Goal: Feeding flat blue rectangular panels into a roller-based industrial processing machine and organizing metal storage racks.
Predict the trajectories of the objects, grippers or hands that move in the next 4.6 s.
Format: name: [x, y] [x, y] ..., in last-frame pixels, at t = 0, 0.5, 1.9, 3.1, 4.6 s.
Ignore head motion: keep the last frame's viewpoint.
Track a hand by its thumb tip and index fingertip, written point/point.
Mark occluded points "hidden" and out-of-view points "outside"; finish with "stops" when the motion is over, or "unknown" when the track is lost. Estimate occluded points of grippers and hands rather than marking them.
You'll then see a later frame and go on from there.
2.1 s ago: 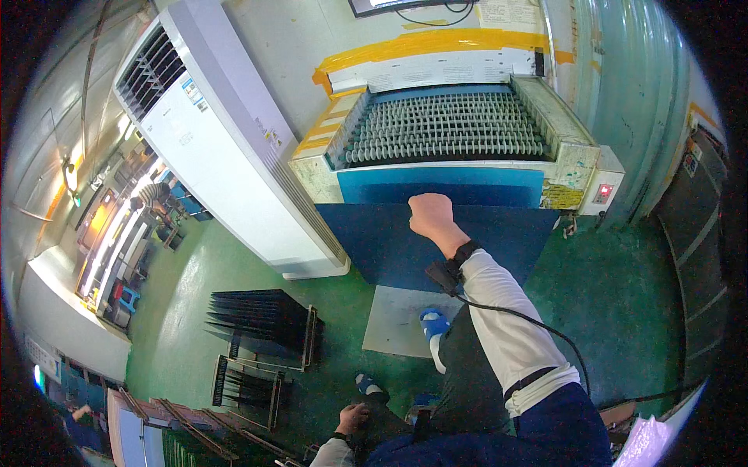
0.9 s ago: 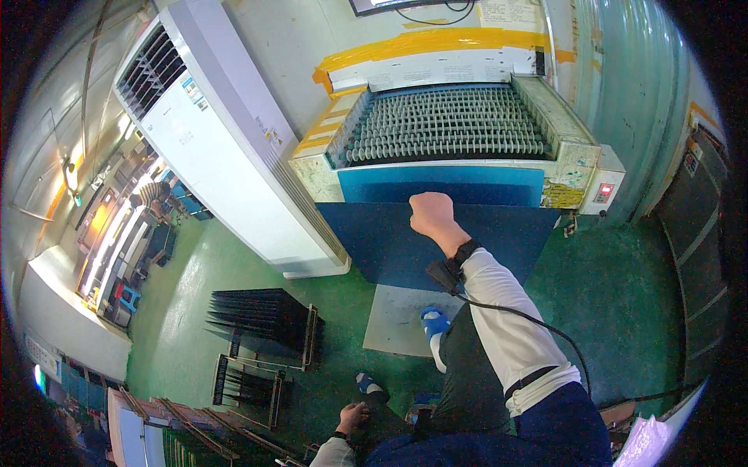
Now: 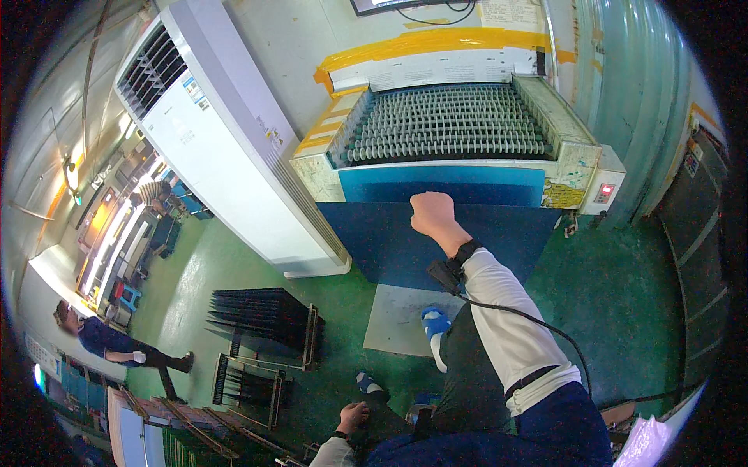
flat blue rectangular panel: [427, 248] [428, 248] [402, 221] [447, 123] [435, 110]

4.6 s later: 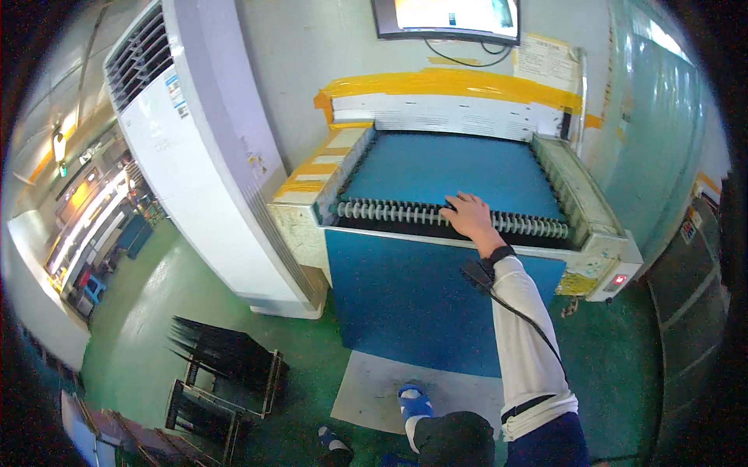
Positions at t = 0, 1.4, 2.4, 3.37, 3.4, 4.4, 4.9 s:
flat blue rectangular panel: [430, 304] [430, 304] [437, 311] [426, 333] [423, 332] [412, 319] [476, 212]
right hand: [445, 212]/[451, 198] [543, 275]/[556, 262] [562, 285]/[568, 280] [453, 332]/[457, 321] [440, 336]/[444, 324] [457, 324]/[463, 298] [597, 251]/[596, 239]

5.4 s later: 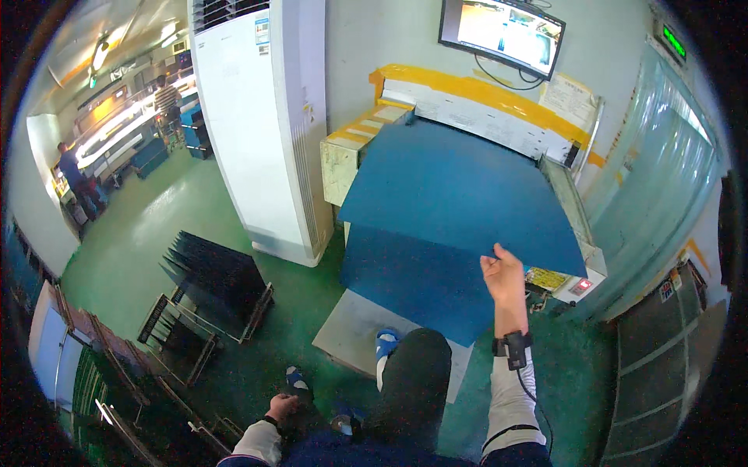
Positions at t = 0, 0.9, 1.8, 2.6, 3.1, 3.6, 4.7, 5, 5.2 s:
flat blue rectangular panel: [463, 193] [458, 198] [469, 199] [469, 193] [469, 190] [469, 188] [476, 176] stops
flat blue rectangular panel: [415, 280] [415, 280] [415, 280] [415, 280] [415, 280] [415, 280] [415, 280] [415, 280] [431, 271]
right hand: [499, 245]/[500, 245] [463, 252]/[462, 254] [462, 245]/[459, 247] [461, 239]/[459, 241] [463, 235]/[461, 237] [464, 230]/[462, 234] [510, 259]/[513, 257] [531, 268]/[537, 266] [527, 268]/[533, 265]

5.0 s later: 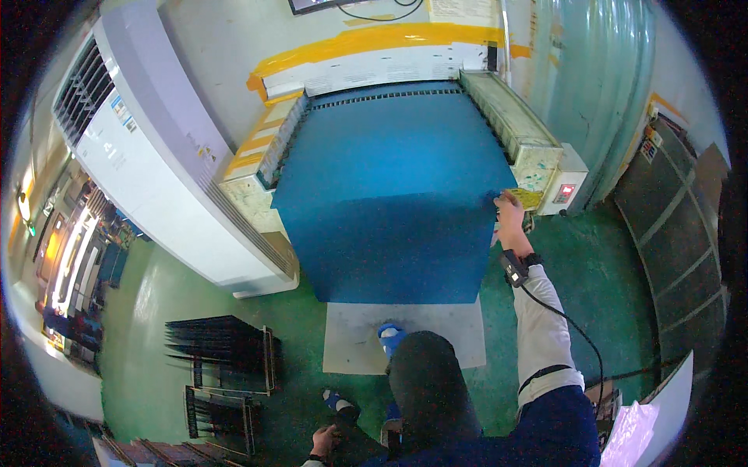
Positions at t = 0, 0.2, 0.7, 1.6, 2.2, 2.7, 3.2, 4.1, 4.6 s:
flat blue rectangular panel: [395, 249] [395, 250] [391, 250] [371, 276] [335, 293] [329, 296] stops
right hand: [496, 198]/[502, 191] [492, 200]/[497, 193] [495, 191]/[499, 201] [401, 239]/[404, 226] [355, 252]/[355, 243] [349, 271]/[352, 256] [349, 277]/[352, 267] [347, 273]/[346, 263] [344, 278]/[345, 263]

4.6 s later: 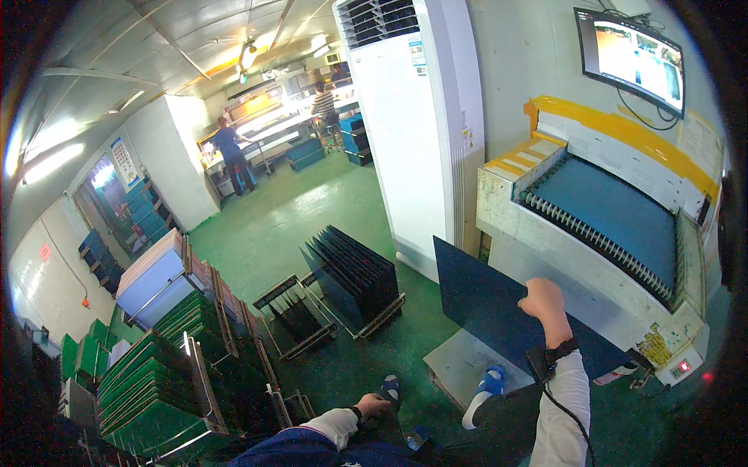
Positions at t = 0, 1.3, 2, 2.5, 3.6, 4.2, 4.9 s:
flat blue rectangular panel: [510, 309] [511, 309] [508, 310] [511, 309] [550, 252] [594, 213] [597, 269]
right hand: [524, 304]/[531, 294] [525, 304]/[533, 293] [526, 301]/[530, 293] [524, 303]/[531, 293] [600, 286]/[608, 280] [613, 296]/[611, 288] [584, 325]/[582, 324]

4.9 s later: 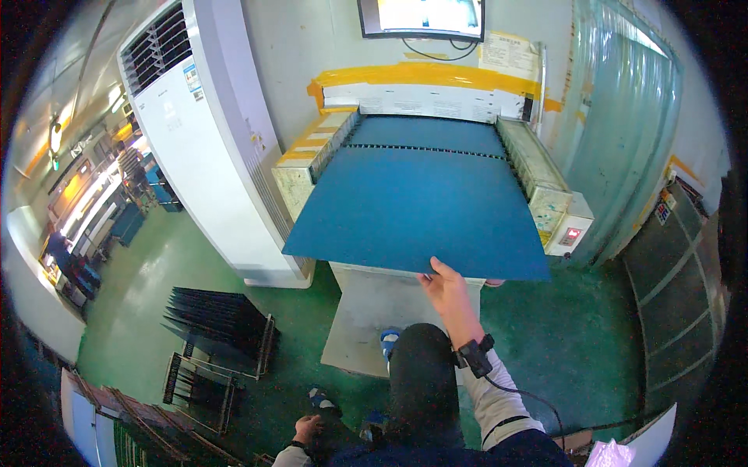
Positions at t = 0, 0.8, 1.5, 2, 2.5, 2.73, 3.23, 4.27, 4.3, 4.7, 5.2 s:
flat blue rectangular panel: [421, 205] [421, 197] [421, 193] [422, 190] [423, 188] [423, 186] [422, 184] [423, 177] stops
right hand: [436, 259]/[434, 257] [422, 246]/[424, 246] [421, 242]/[423, 243] [422, 237]/[423, 238] [424, 234]/[426, 234] [424, 231]/[425, 232] [423, 228]/[424, 230] [422, 219]/[425, 221] [423, 219]/[425, 221] [422, 216]/[425, 217] [423, 212]/[426, 215]

